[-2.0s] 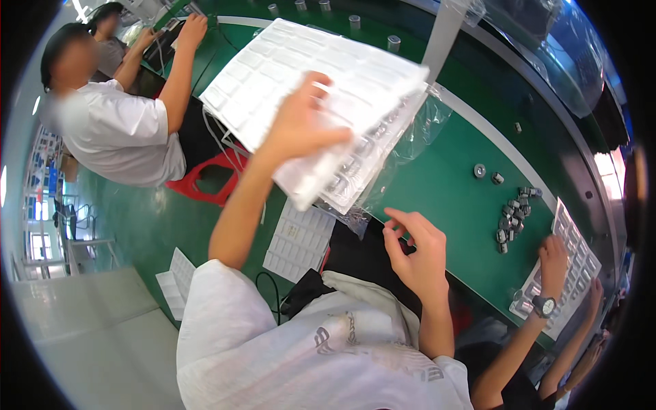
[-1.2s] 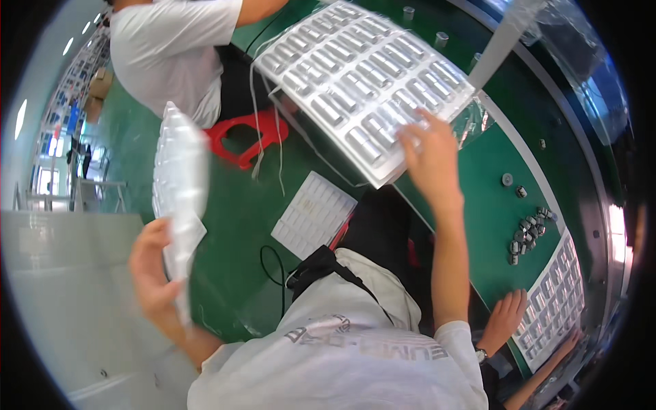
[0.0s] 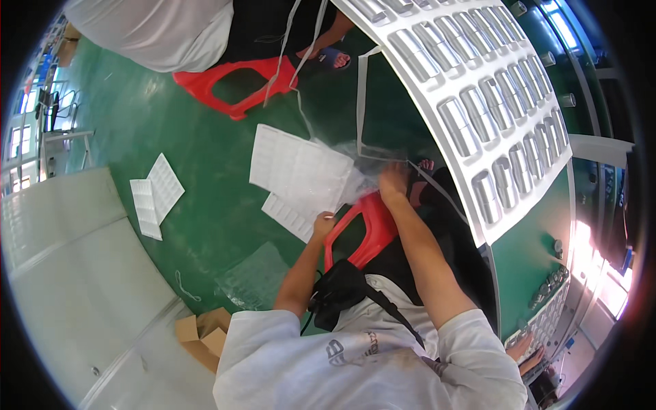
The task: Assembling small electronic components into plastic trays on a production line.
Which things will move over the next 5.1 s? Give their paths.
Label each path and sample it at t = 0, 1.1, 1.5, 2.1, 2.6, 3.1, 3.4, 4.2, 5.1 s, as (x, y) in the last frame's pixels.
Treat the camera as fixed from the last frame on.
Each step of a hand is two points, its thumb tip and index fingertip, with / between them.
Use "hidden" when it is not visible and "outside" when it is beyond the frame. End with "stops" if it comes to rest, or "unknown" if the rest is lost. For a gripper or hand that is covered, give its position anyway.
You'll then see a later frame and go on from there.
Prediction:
empty white plastic tray: (299, 169) (335, 194) stops
clear plastic wrap: (364, 172) (369, 278) hidden hidden hidden hidden hidden hidden hidden
silver metal sleeve: (483, 186) (483, 186) (483, 186) (484, 182) (529, 263) (554, 268) (552, 272) (556, 284) (555, 291)
small grey electronic component: hidden hidden hidden hidden (568, 187) (581, 252) (567, 281) (559, 287) (559, 291)
left hand: (344, 219)/(339, 211) (350, 161)/(354, 158) (461, 184)/(492, 186) (463, 191)/(491, 171) (514, 266)/(531, 249) (544, 271)/(562, 249) (539, 274)/(557, 260) (545, 287)/(564, 274) (541, 292)/(561, 280)
right hand: (386, 184)/(390, 175) (492, 274)/(490, 269) (559, 258)/(571, 248) (593, 160)/(596, 155) (565, 189)/(567, 182) (576, 253)/(587, 244) (562, 287)/(573, 274) (552, 292)/(567, 284) (553, 295)/(564, 290)

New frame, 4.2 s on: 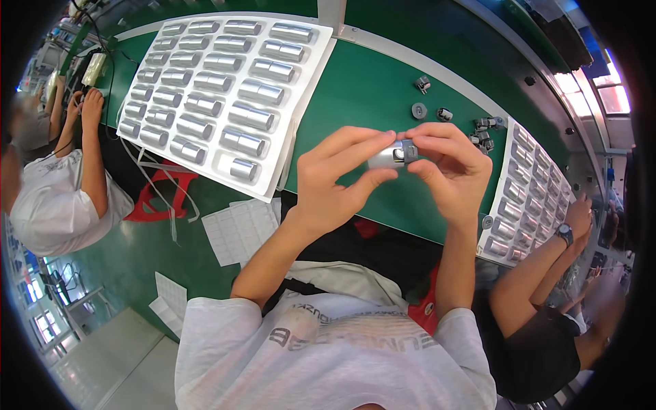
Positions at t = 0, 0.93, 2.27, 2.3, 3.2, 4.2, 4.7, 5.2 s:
silver metal sleeve: (384, 157) (389, 162) (385, 150) (387, 151) (381, 159) (382, 166) (376, 148) (337, 141)
small grey electronic component: (408, 153) (410, 154) (394, 137) (396, 139) (401, 151) (400, 162) (385, 140) (379, 136)
left hand: (391, 171)/(391, 135) (396, 179)/(389, 146) (396, 167)/(384, 140) (396, 168)/(384, 142) (391, 180)/(387, 147) (395, 181)/(386, 159) (396, 163)/(376, 141) (393, 159)/(378, 135)
right hand: (407, 166)/(414, 138) (410, 168)/(414, 150) (389, 149)/(400, 122) (390, 151)/(401, 123) (414, 160)/(410, 138) (414, 158)/(410, 159) (389, 169)/(391, 133) (387, 155)/(392, 127)

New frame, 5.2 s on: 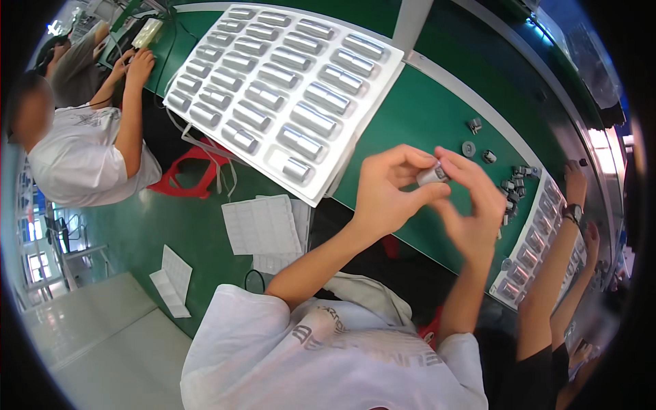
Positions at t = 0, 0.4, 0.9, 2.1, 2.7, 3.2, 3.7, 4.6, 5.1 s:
silver metal sleeve: (430, 175) (509, 81) (446, 38) stops
silver metal sleeve: (296, 169) (296, 169) (277, 176) (428, 170) (424, 182) (422, 178) (442, 199) (450, 199) (455, 194)
small grey electronic component: (441, 170) (449, 101) (448, 34) stops
small grey electronic component: hidden hidden hidden (479, 155) (485, 162) (470, 180) (458, 197) (459, 185) (456, 180)
left hand: (440, 191)/(432, 166) (294, 178)/(291, 162) (284, 181)/(274, 162) (422, 177)/(423, 141) (425, 186)/(428, 148) (410, 170)/(414, 134) (424, 202)/(427, 169) (432, 207)/(432, 183) (438, 201)/(434, 176)
right hand: (435, 186)/(447, 161) (487, 81)/(491, 67) (511, 81)/(511, 72) (466, 163)/(479, 132) (485, 169)/(474, 134) (457, 187)/(472, 154) (440, 206)/(459, 174) (430, 199)/(456, 167) (435, 185)/(457, 166)

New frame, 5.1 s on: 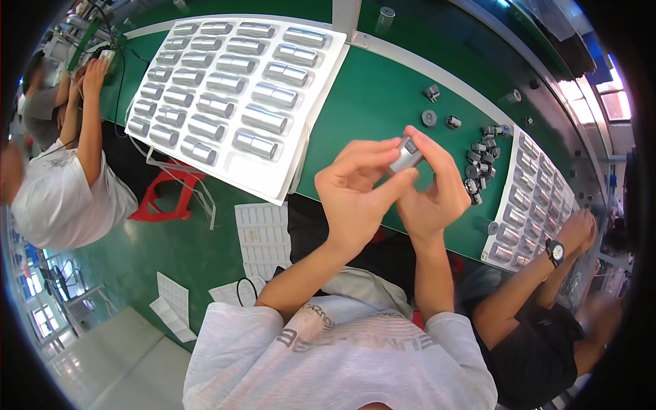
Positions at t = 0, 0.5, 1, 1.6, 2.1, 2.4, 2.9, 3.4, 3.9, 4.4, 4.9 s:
silver metal sleeve: (405, 158) (446, 32) (382, 9) stops
silver metal sleeve: (245, 141) (241, 142) (239, 142) (262, 152) (385, 151) (391, 160) (392, 160) (395, 158) (387, 170) (387, 178) (389, 170)
small grey electronic component: (411, 147) (401, 68) (386, 6) stops
small grey electronic component: hidden hidden hidden (512, 87) (452, 105) (434, 111) (425, 117) (426, 142) (432, 161) (406, 173) (396, 156)
left hand: (404, 175)/(395, 150) (256, 155)/(270, 129) (233, 157)/(232, 138) (270, 165)/(248, 122) (388, 172)/(385, 132) (392, 177)/(393, 141) (393, 178)/(394, 145) (394, 174)/(395, 135) (376, 164)/(392, 138) (387, 174)/(383, 147) (386, 167)/(383, 150)
right hand: (398, 158)/(417, 135) (457, 46)/(461, 40) (504, 90)/(509, 70) (507, 92)/(514, 78) (439, 119)/(450, 90) (428, 130)/(428, 104) (420, 134)/(421, 107) (418, 159)/(430, 133) (427, 174)/(433, 148) (415, 177)/(414, 158) (386, 193)/(396, 154)

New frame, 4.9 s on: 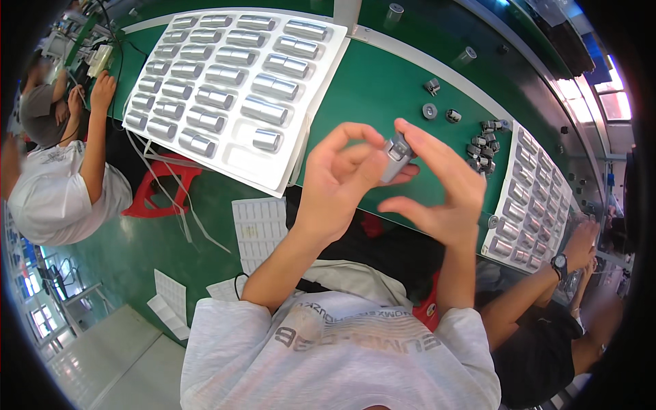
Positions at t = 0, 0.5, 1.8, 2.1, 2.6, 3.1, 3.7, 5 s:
silver metal sleeve: (394, 161) (400, 163) hidden (487, 62) stops
silver metal sleeve: (265, 139) (265, 139) (323, 146) (364, 147) (383, 159) (391, 156) (391, 171) (399, 183)
small grey electronic component: (400, 147) (405, 155) hidden (493, 59) stops
small grey electronic component: hidden hidden (472, 24) (443, 93) (429, 120) (421, 146) (409, 161) (412, 173)
left hand: (389, 158)/(385, 142) (398, 156)/(384, 130) (318, 144)/(325, 127) (354, 143)/(358, 128) (380, 157)/(382, 140) (388, 163)/(394, 136) (376, 143)/(388, 154) (384, 155)/(388, 172)
right hand: (388, 185)/(399, 146) (399, 188)/(411, 146) (475, 38)/(475, 16) (439, 107)/(442, 79) (422, 142)/(430, 121) (422, 159)/(428, 136) (418, 167)/(412, 150) (429, 170)/(418, 163)

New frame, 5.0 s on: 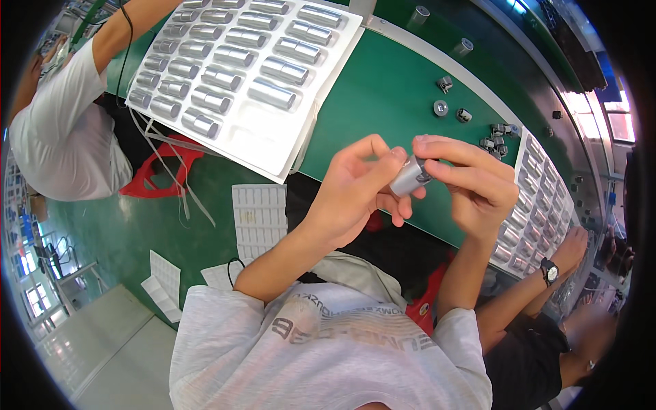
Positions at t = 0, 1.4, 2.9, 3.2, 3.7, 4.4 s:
silver metal sleeve: (408, 177) (499, 63) (481, 40) stops
silver metal sleeve: (284, 98) (284, 98) (372, 125) (382, 137) (397, 161) (395, 164)
small grey electronic component: (422, 168) hidden (485, 37) stops
small grey electronic component: hidden hidden (431, 120) (433, 130) (416, 149) (415, 153)
left hand: (393, 147)/(395, 165) (259, 105)/(272, 81) (362, 139)/(366, 95) (374, 148)/(388, 118) (382, 135)/(395, 129) (392, 153)/(388, 134)
right hand: (438, 167)/(428, 158) (492, 59)/(496, 49) (429, 136)/(433, 102) (430, 147)/(439, 120) (416, 164)/(426, 145) (420, 170)/(432, 164)

